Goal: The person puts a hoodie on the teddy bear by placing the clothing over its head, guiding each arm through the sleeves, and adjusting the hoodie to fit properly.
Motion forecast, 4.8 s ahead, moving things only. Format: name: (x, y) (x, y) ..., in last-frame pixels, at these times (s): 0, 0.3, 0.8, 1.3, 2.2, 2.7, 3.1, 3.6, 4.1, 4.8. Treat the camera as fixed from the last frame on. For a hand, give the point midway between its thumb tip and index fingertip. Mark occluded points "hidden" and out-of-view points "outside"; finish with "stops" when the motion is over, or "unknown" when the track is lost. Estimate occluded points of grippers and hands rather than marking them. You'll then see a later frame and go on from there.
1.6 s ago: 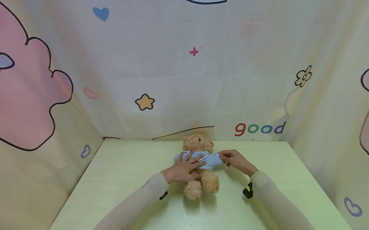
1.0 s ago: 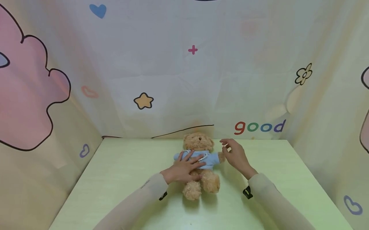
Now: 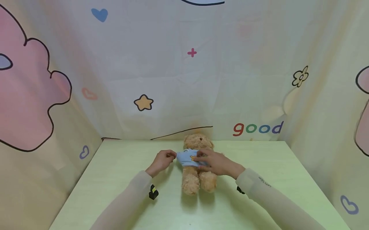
left hand: (178, 154) (181, 153) (185, 155) (184, 155) (186, 154) (181, 157) stops

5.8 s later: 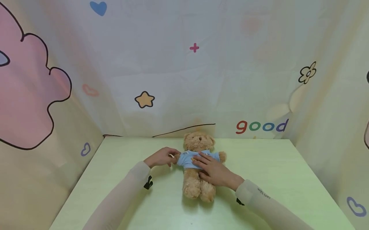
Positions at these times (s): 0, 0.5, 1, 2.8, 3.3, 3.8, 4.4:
light blue toy hoodie: (195, 159) (197, 158) (199, 157) (198, 158) (199, 146) stops
left hand: (182, 154) (181, 151) (182, 152) (190, 162) (191, 149) (191, 145) (192, 153)
right hand: (197, 164) (199, 162) (219, 149) unknown

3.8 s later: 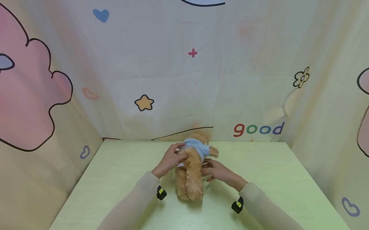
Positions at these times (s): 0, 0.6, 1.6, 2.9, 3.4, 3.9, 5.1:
tan teddy bear: (194, 165) (194, 166) (195, 168) (197, 167) (196, 167) (195, 163) (195, 157)
light blue toy hoodie: (197, 148) (195, 147) (195, 161) (196, 155) (196, 155) (195, 153) (200, 144)
left hand: (190, 147) (191, 154) (189, 170) (189, 155) (187, 162) (184, 161) (190, 144)
right hand: (201, 161) (204, 154) (204, 172) (205, 156) (211, 165) (211, 164) (208, 146)

